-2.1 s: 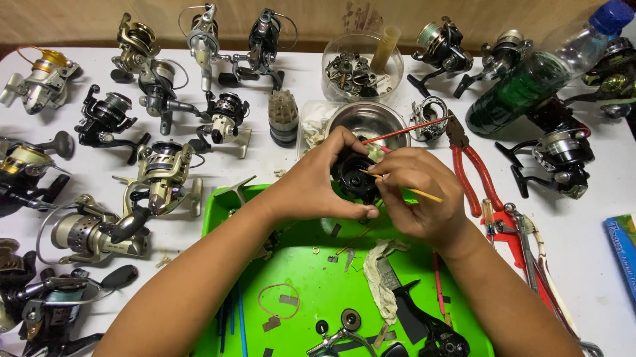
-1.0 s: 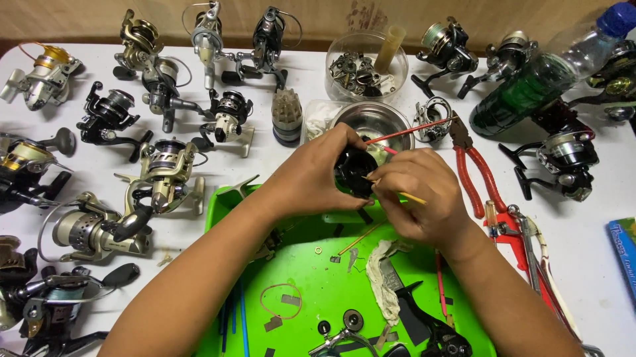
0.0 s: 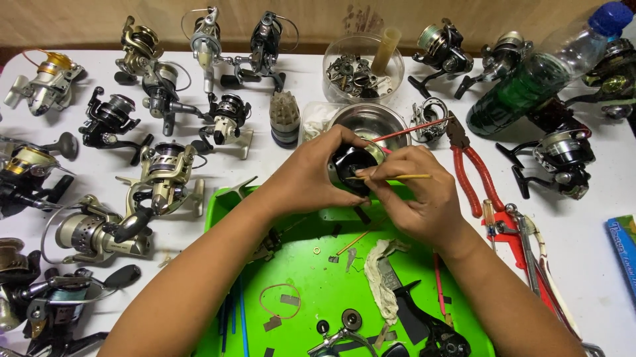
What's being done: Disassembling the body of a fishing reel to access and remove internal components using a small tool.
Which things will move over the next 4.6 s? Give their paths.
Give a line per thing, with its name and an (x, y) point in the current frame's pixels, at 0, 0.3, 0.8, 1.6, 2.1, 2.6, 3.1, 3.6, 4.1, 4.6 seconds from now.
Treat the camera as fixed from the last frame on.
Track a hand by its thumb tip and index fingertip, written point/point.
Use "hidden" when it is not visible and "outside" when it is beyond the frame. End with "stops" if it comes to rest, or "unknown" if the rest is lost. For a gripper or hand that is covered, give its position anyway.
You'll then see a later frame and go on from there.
black reel rotor: (354, 170) (357, 174) (358, 177) (360, 177) (360, 175) (361, 177) (360, 180) stops
thin wooden stick: (392, 178) (394, 173) (398, 177) (405, 174) (409, 171) (405, 175) (405, 175) (420, 173) (408, 174) (404, 178)
left hand: (363, 201)/(364, 143) (363, 208)/(368, 147) (368, 210)/(370, 151) (367, 209)/(369, 150) (366, 209)/(367, 149) (368, 210)/(369, 151) (369, 215)/(370, 154) (369, 213)/(369, 155) (369, 211)/(367, 153) (369, 219)/(375, 156)
right hand: (365, 176)/(371, 176) (368, 169)/(374, 170) (372, 173)/(378, 175) (377, 170)/(386, 172) (383, 169)/(389, 170) (377, 168)/(381, 170) (380, 166)/(383, 168) (387, 168)/(395, 165) (378, 167)/(387, 168) (371, 174)/(381, 173)

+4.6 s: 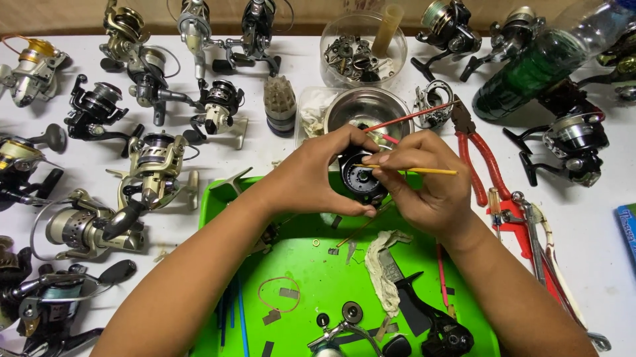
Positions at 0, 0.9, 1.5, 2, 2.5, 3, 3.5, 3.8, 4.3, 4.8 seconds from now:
black reel rotor: (361, 175) (360, 168) (358, 161) (357, 159) (355, 155) (344, 150) (343, 149) (340, 152) (332, 143) (355, 171)
thin wooden stick: (407, 169) (406, 164) (407, 158) (405, 163) (472, 120) (435, 214) (381, 298) stops
thin wooden stick: (358, 230) (358, 230) (358, 230) (358, 230) (358, 230) (358, 230) (358, 230) (358, 230) (337, 243) (406, 112)
left hand: (370, 212)/(376, 146) (360, 198)/(370, 141) (360, 194)/(368, 136) (362, 194)/(367, 134) (363, 199)/(367, 128) (360, 187)/(355, 125) (358, 183)/(348, 128) (357, 184)/(353, 129) (351, 179)/(345, 118) (363, 214)/(370, 149)
right hand: (372, 165)/(383, 163) (377, 156)/(384, 154) (380, 155)/(386, 154) (377, 159)/(383, 153) (444, 133)/(461, 89) (445, 232)/(415, 196) (436, 263)/(415, 244) (379, 232)/(375, 224) (372, 237)/(372, 230) (419, 109)/(423, 95)

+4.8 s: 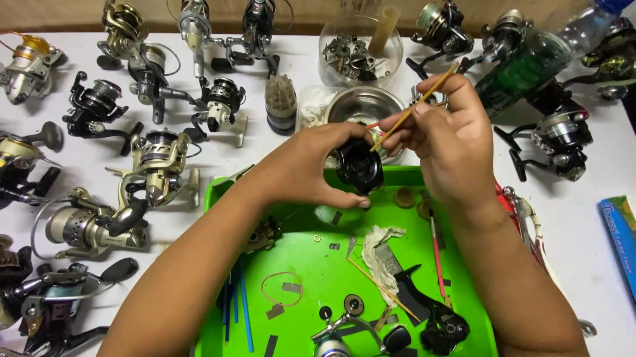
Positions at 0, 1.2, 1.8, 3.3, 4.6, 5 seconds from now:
thin wooden stick: (414, 106) (377, 151) (399, 147) (369, 149) (374, 148) (401, 145)
left hand: (365, 207)/(372, 145) (372, 202)/(371, 142) (377, 193)/(371, 134) stops
right hand: (419, 105)/(422, 92) (379, 160)/(378, 153) (390, 151)/(399, 144) (370, 154)/(372, 154) (373, 149)/(378, 148) (394, 145)/(399, 144)

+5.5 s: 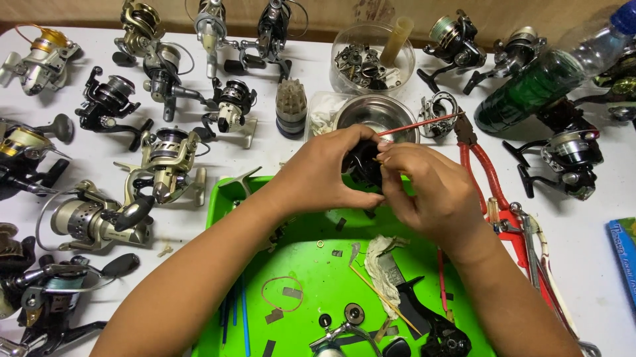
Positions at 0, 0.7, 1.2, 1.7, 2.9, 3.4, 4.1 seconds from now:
thin wooden stick: (381, 160) (381, 159) (416, 161) (411, 161) (403, 162) (410, 159) (386, 161)
right hand: (379, 161)/(384, 163) (380, 161)/(386, 162) (403, 159)/(412, 158) (396, 157)/(404, 156) (391, 159)/(398, 158) (400, 158)/(408, 152) (381, 161)/(389, 162)

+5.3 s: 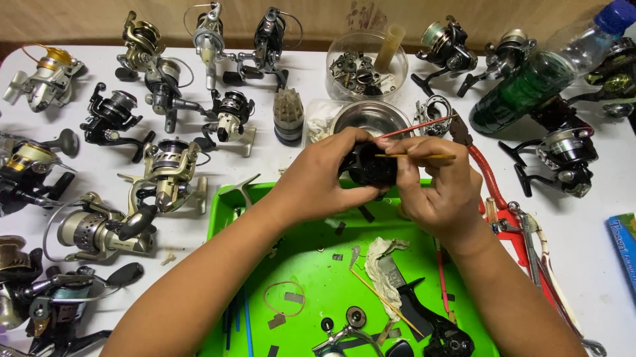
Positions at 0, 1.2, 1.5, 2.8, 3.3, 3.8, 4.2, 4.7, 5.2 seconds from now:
thin wooden stick: (414, 156) (402, 164) (403, 164) (384, 161) (385, 159) (411, 157) (398, 166) (393, 168) (399, 163)
left hand: (372, 191)/(372, 142) (374, 191)/(369, 144) (376, 190)/(369, 144) (375, 191)/(366, 144) stops
right hand: (404, 157)/(413, 153) (385, 161)/(391, 163) (386, 161)/(393, 162) (381, 161)/(391, 161) (384, 159)/(391, 161) (398, 158)/(405, 154) (385, 163)/(393, 164) (377, 166)/(386, 167) (383, 159)/(390, 161)

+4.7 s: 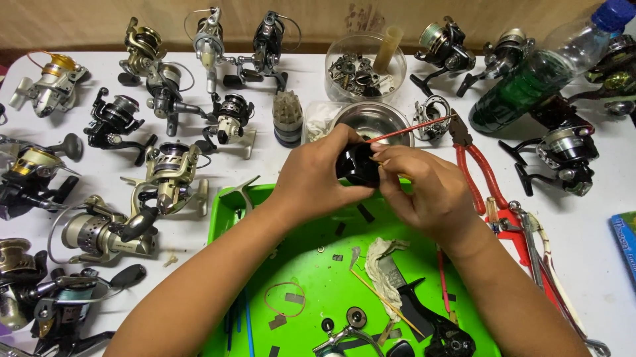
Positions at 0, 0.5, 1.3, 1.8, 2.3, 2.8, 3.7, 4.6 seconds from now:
thin wooden stick: (390, 168) (396, 163) (403, 155) (413, 155) (408, 158) (403, 157) (392, 161) (411, 153)
left hand: (373, 188)/(358, 146) (377, 182)/(360, 144) (384, 189)/(376, 139) (378, 190)/(377, 141) (380, 189)/(375, 141) stops
right hand: (374, 166)/(382, 167) (380, 159)/(387, 160) (388, 153)/(393, 152) (400, 156)/(407, 151) (391, 157)/(401, 155) (388, 156)/(393, 155) (385, 159)/(389, 159) (400, 155)/(406, 150)

